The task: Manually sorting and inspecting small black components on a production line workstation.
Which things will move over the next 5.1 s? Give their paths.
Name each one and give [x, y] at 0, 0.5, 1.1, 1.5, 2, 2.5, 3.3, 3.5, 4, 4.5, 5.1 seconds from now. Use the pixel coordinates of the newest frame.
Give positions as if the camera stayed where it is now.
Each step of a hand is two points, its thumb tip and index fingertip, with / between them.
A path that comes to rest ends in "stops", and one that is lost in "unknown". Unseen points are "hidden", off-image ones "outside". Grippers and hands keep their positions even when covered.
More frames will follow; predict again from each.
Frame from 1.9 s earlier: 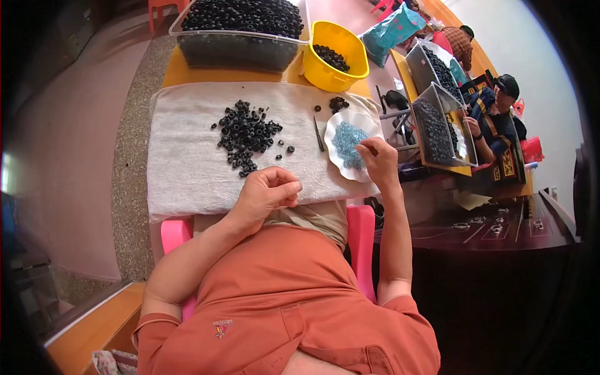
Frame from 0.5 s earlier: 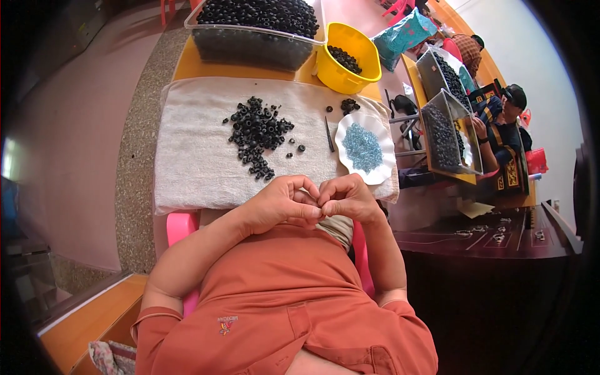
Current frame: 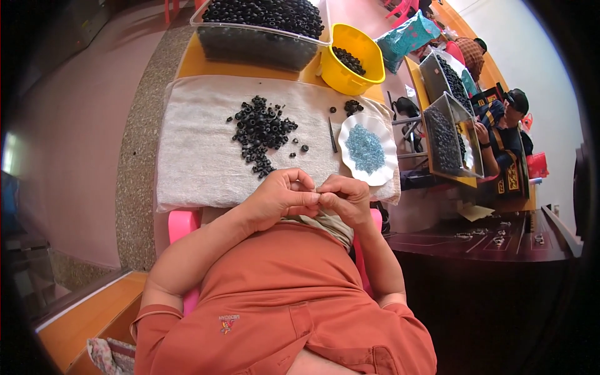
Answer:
small black plastic cap: [292, 155] [292, 155] [292, 155] [292, 155] [291, 158] [302, 163] [315, 166] [315, 169] [311, 176] [310, 176] [306, 172]
round black plastic ring: hidden hidden [316, 182] [325, 197] [323, 196] [320, 189] [312, 178] [311, 177] [310, 179] [310, 178] [307, 172]
left hand: [315, 195]/[313, 189] [319, 203]/[316, 193] [313, 185]/[313, 178] [321, 201]/[324, 194] [321, 200]/[323, 194] [317, 194]/[318, 188] [310, 182]/[310, 177] [309, 182]/[310, 177] [310, 183]/[309, 176] [309, 182]/[306, 177] [306, 176]/[303, 173]
right hand: [320, 199]/[320, 195] [324, 203]/[320, 200] [321, 167]/[319, 163] [306, 160]/[303, 149] [303, 165]/[301, 158] [307, 171]/[304, 161] [318, 168]/[320, 165] [320, 172]/[323, 168] [316, 180]/[316, 174] [315, 181]/[312, 175] [312, 180]/[308, 170]

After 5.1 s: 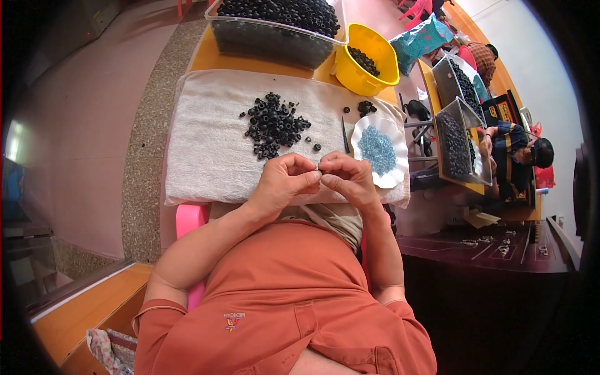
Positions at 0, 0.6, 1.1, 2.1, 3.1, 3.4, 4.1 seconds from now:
small black plastic cap: [319, 171] [313, 167] [314, 167] [313, 167] [377, 97] hidden hidden
round black plastic ring: [319, 172] [313, 167] [314, 167] [313, 167] [377, 97] hidden hidden
left hand: [318, 175]/[315, 172] [309, 168]/[307, 161] [308, 166]/[305, 160] [312, 169]/[305, 165] [312, 168]/[309, 166] [313, 169]/[310, 167] [321, 179]/[316, 180]
right hand: [323, 180]/[320, 169] [311, 182]/[313, 163] [309, 176]/[313, 158] [315, 173]/[317, 162] [371, 104]/[380, 89] [366, 92]/[370, 80] [321, 156]/[322, 146]

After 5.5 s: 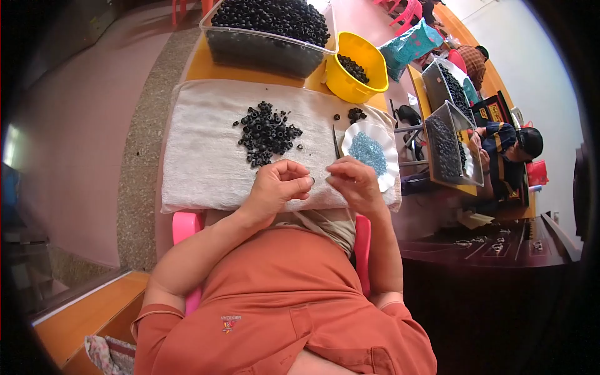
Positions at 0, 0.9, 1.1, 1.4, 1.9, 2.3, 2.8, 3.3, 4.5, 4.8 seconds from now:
round black plastic ring: [312, 180] [314, 183] [315, 183] [315, 184] [314, 182] [313, 181] [316, 184] [317, 187] [346, 178] [354, 175]
left hand: [308, 180]/[308, 176] [312, 185]/[312, 180] [311, 186]/[311, 180] [311, 185]/[312, 180] [311, 183]/[311, 180] [310, 183]/[310, 179] [312, 187]/[314, 181] [313, 190]/[315, 186] [354, 181]/[356, 189] [349, 176]/[351, 183]
right hand: [330, 181]/[330, 172] [357, 171]/[358, 166] [351, 176]/[357, 168] [348, 176]/[354, 168] [351, 175]/[355, 171] [356, 174]/[359, 169] [360, 171]/[364, 169] [364, 170]/[366, 166] [355, 185]/[355, 179] [353, 182]/[353, 177]

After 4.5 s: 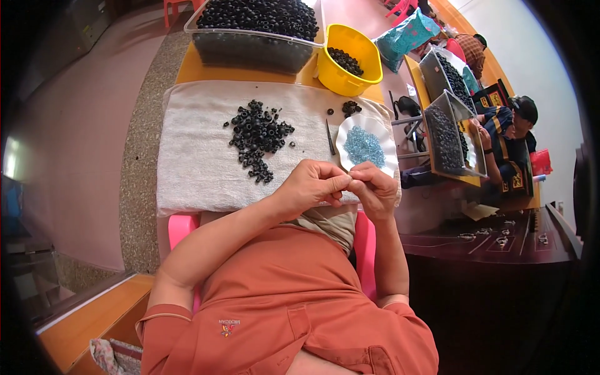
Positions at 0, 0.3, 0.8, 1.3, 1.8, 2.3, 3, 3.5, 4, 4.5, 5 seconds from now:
left hand: [347, 178]/[350, 185] [343, 173]/[345, 179] [344, 170]/[347, 176] [345, 171]/[348, 175] [346, 171]/[345, 172] [349, 166]/[346, 166] [352, 166]/[352, 171] [345, 168]/[349, 169] [343, 176]/[346, 173] [343, 182]/[344, 177] [341, 182]/[341, 177]
right hand: [349, 181]/[350, 176] [347, 179]/[347, 173] [348, 175]/[346, 170] [350, 169]/[346, 166] [352, 168]/[349, 164] [357, 168]/[357, 163] [357, 169]/[354, 163] [354, 172]/[352, 169] [352, 178]/[350, 176] [350, 179]/[348, 177] [348, 182]/[344, 177]

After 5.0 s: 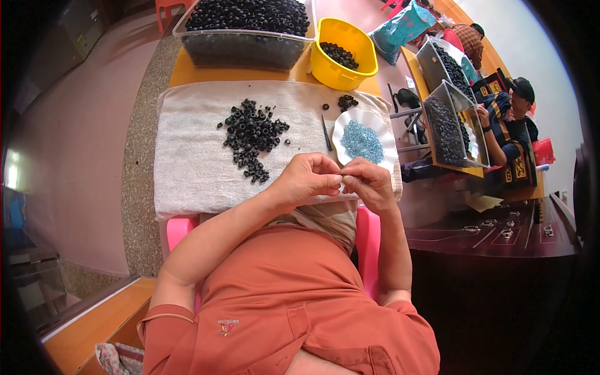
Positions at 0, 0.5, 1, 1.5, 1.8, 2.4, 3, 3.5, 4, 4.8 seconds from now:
round black plastic ring: [335, 181] [328, 190] [320, 198] [312, 187] [309, 183] [302, 173] [302, 172] [299, 168] stops
small black plastic cap: [287, 142] [287, 142] [292, 144] [297, 147] [300, 149] [304, 164] [301, 170] [298, 167] stops
left hand: [338, 178]/[339, 174] [324, 186]/[323, 182] [318, 202]/[317, 198] [312, 192]/[309, 188] [308, 186]/[304, 184] [300, 177]/[297, 173] [300, 178]/[298, 172] [295, 172]/[293, 168] [293, 174]/[290, 169] [293, 169]/[290, 162]
right hand: [346, 178]/[342, 173] [332, 177]/[325, 170] [293, 143]/[289, 137] [299, 150]/[294, 144] [305, 154]/[305, 151] [311, 168]/[313, 162] [309, 176]/[309, 169] [306, 173]/[304, 168] [302, 176]/[301, 171] [297, 180]/[297, 164]

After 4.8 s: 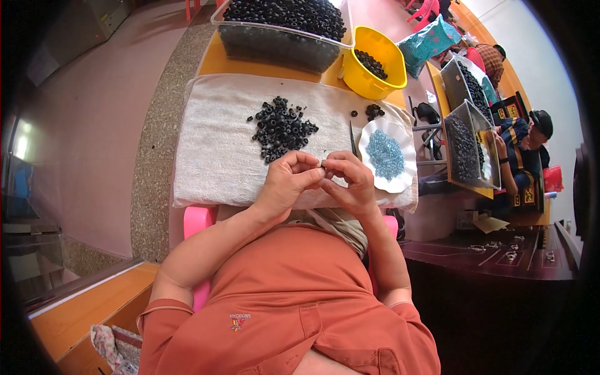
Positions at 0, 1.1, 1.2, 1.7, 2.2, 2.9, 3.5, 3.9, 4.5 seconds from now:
round black plastic ring: [323, 168] [325, 166] [325, 167] [327, 170] [345, 149] hidden hidden hidden hidden
small black plastic cap: [323, 168] [325, 166] [325, 167] [327, 170] [345, 149] hidden hidden hidden hidden
left hand: [319, 170]/[317, 163] [319, 167]/[320, 161] [318, 165]/[322, 164] [317, 167]/[324, 171] [314, 162]/[319, 163] [321, 175]/[321, 170] [321, 176]/[322, 171] [322, 180]/[321, 176] [324, 186]/[323, 181]
right hand: [322, 182]/[324, 165] [319, 176]/[327, 159] [321, 174]/[329, 159] [323, 174]/[330, 164] [341, 154]/[349, 142] [370, 143]/[374, 137] [342, 200]/[344, 196] [332, 203]/[333, 197] [329, 198]/[331, 193]

